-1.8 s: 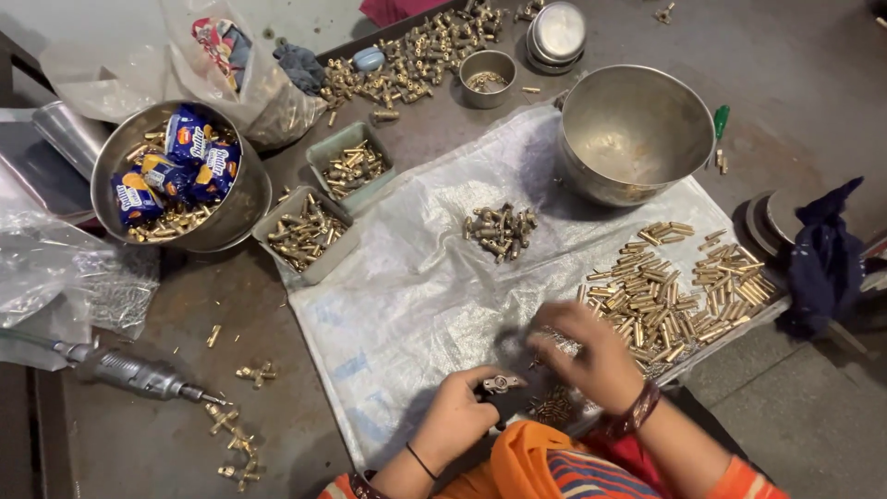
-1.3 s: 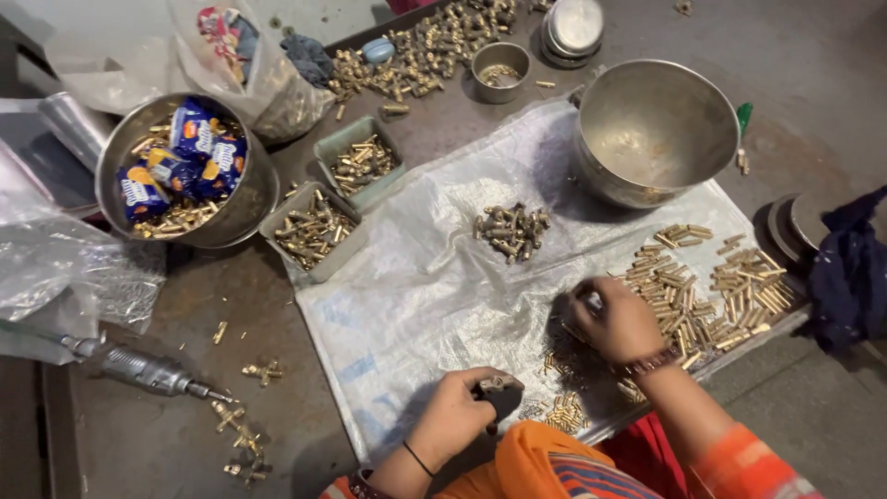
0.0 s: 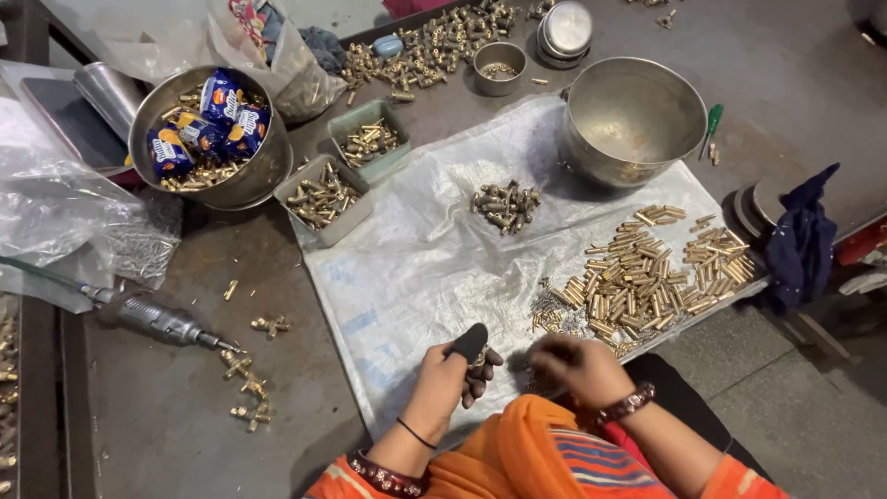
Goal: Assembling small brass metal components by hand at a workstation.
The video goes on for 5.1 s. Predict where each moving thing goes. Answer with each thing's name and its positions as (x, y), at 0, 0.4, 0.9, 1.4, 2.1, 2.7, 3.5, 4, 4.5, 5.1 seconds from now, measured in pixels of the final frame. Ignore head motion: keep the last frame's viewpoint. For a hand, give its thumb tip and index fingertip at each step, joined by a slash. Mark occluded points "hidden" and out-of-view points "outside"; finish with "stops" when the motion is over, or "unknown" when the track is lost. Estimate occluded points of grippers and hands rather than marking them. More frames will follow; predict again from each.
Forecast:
brass cross-shaped valve body: (480, 360) (467, 346) (485, 361) (482, 370) (484, 380) (490, 372) (500, 392) (501, 395) (506, 398) (333, 368)
left hand: (477, 340)/(494, 362) (465, 326)/(485, 355) (485, 340)/(500, 365) (469, 343)/(488, 363) (468, 342)/(492, 363) (475, 350)/(497, 358) (484, 373)/(502, 372) (487, 357)/(511, 366) (488, 351)/(526, 382) (353, 377)/(331, 364)
right hand: (536, 371)/(532, 363) (537, 343)/(536, 329) (545, 327)/(529, 313) (506, 365)/(499, 353) (505, 382)/(502, 365) (512, 368)/(509, 349) (515, 387)/(514, 369) (506, 373)/(503, 362) (509, 381)/(503, 379) (518, 228)/(534, 190)

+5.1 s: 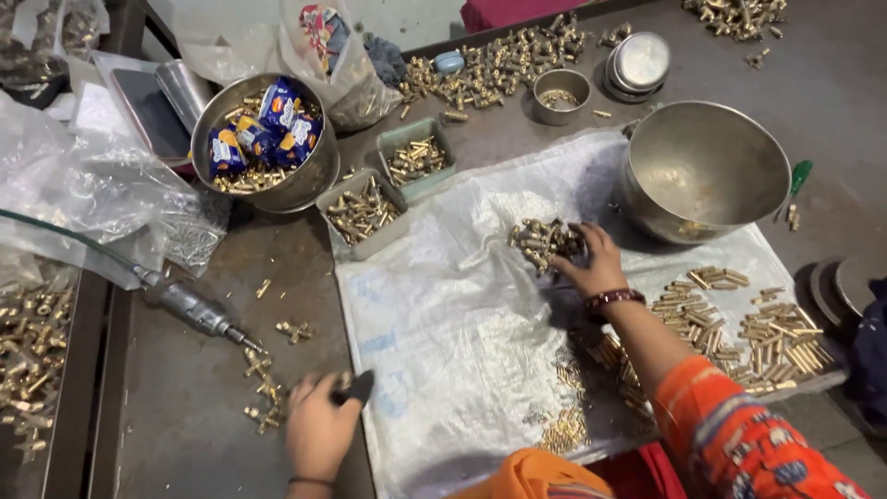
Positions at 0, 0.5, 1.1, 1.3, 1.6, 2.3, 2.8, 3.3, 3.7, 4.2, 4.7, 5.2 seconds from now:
brass cross-shaped valve body: (341, 384) (329, 399) stops
pile of brass valve bodies: (546, 244) (511, 272) (493, 314) (500, 315) stops
brass cross-shaped valve body: hidden hidden hidden hidden hidden (459, 401) (462, 405) (463, 407) (459, 412) (463, 347) (501, 399) (497, 423)
left hand: (360, 393)/(341, 375) (472, 422)/(474, 340) (427, 399)/(419, 333) (431, 391)/(418, 335) (452, 377)/(445, 352) (464, 407)/(470, 410) (469, 417)/(471, 410) (466, 423)/(476, 401) (461, 433)/(475, 417) (476, 374)/(493, 357) (511, 434)/(524, 417) (498, 460)/(517, 442)
right hand: (551, 262)/(574, 225) (499, 283)/(502, 266) (526, 337)/(530, 310) (537, 335)/(540, 317) (538, 345)/(542, 322) (591, 331)/(588, 311) (582, 352)/(591, 334) (538, 380)/(537, 363) (471, 423)/(463, 409) (577, 349)/(575, 324) (595, 353)/(608, 338) (527, 414)/(526, 405)

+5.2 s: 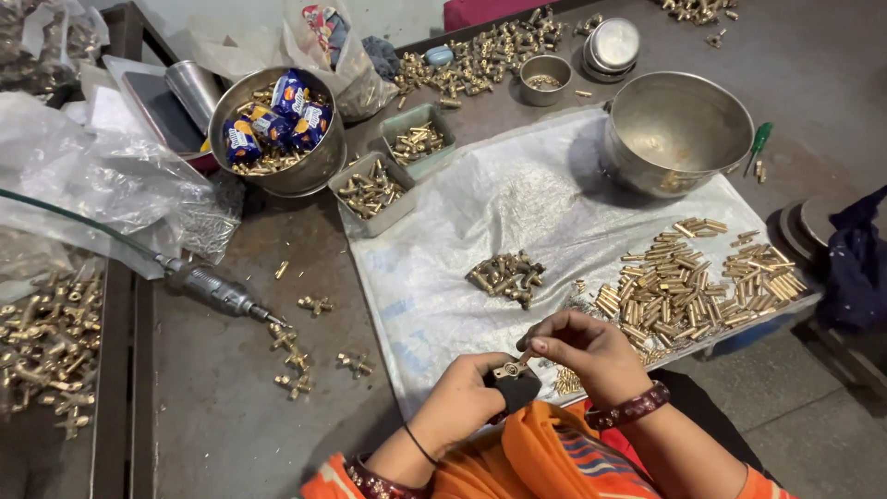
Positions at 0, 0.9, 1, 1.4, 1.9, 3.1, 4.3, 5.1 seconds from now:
brass cross-shaped valve body: (509, 370) (488, 371) (486, 366) (487, 348) (509, 345) (365, 352) stops
brass cross-shaped valve body: hidden hidden hidden hidden hidden hidden (510, 308) (530, 335)
left hand: (515, 389)/(531, 374) (493, 341)/(505, 372) (490, 335)/(505, 369) (487, 318)/(506, 354) (501, 314)/(514, 346) (474, 289)/(465, 291) (513, 328)/(511, 295) (528, 356)/(538, 329)
right hand: (538, 345)/(536, 341) (575, 361)/(565, 345) (567, 364)/(560, 347) (557, 365)/(559, 350) (537, 340)/(531, 323) (537, 367)/(546, 357) (557, 299)/(560, 277) (553, 320)/(552, 308)

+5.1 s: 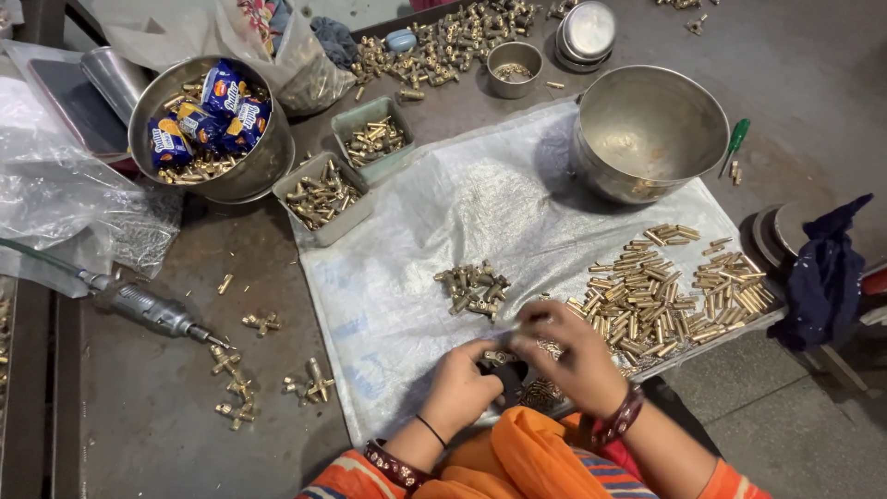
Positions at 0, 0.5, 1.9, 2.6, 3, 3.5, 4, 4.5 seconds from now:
brass cross-shaped valve body: (499, 358) (501, 354) (494, 409) (467, 391) (462, 380) (468, 377) (472, 394) hidden
left hand: (496, 381)/(508, 350) (515, 368)/(520, 346) (499, 394)/(509, 403) (470, 362)/(485, 378) (458, 354)/(476, 378) (457, 348)/(471, 370) (468, 364)/(487, 382) (380, 356)/(374, 343)
right hand: (521, 348)/(520, 335) (577, 314)/(582, 298) (503, 399)/(505, 377) (546, 304)/(541, 289) (542, 303)/(547, 295) (484, 386)/(479, 368) (482, 398)/(486, 376) (491, 403)/(496, 392)

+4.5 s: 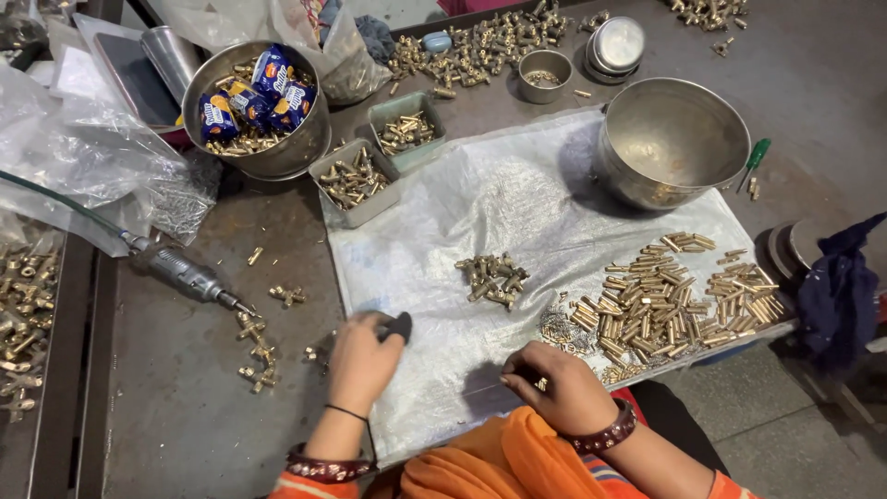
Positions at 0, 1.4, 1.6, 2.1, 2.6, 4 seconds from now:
brass cross-shaped valve body: hidden (484, 345) (497, 351) (500, 359) (504, 365) (509, 365)
left hand: (401, 332)/(395, 320) (490, 359)/(501, 348) (496, 364)/(503, 349) (495, 379)/(511, 352) (508, 383)/(523, 360) (507, 387)/(523, 366)
right hand: (506, 382)/(511, 372) (573, 340)/(569, 327) (546, 347)/(548, 335) (539, 343)/(535, 322) (524, 361)/(528, 348) (535, 345)/(528, 335)

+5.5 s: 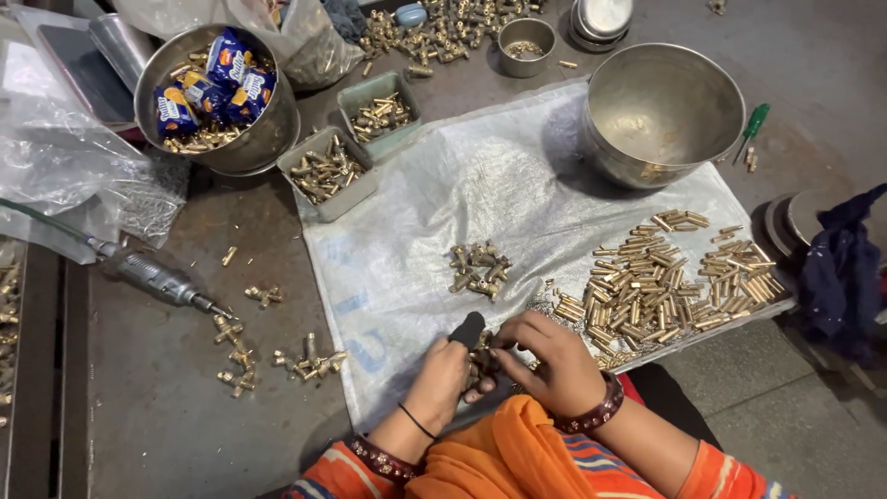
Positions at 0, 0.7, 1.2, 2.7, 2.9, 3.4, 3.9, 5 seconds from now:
brass cross-shaped valve body: (482, 360) (302, 369) stops
brass cross-shaped valve body: hidden hidden (452, 273) (481, 342) (473, 345) (478, 346) (481, 345) (462, 366)
left hand: (470, 335)/(486, 347) (454, 320)/(459, 305) (451, 295)/(449, 269) (483, 358)/(498, 343) (480, 359)/(494, 353) (480, 363)/(499, 350) (478, 362)/(492, 343) (475, 343)/(490, 356)
right hand: (498, 354)/(500, 339) (494, 367)/(504, 354) (533, 344)/(538, 337) (532, 311)/(522, 292) (597, 260)/(601, 242) (572, 268)/(579, 260) (499, 321)/(494, 311) (550, 294)/(549, 281)

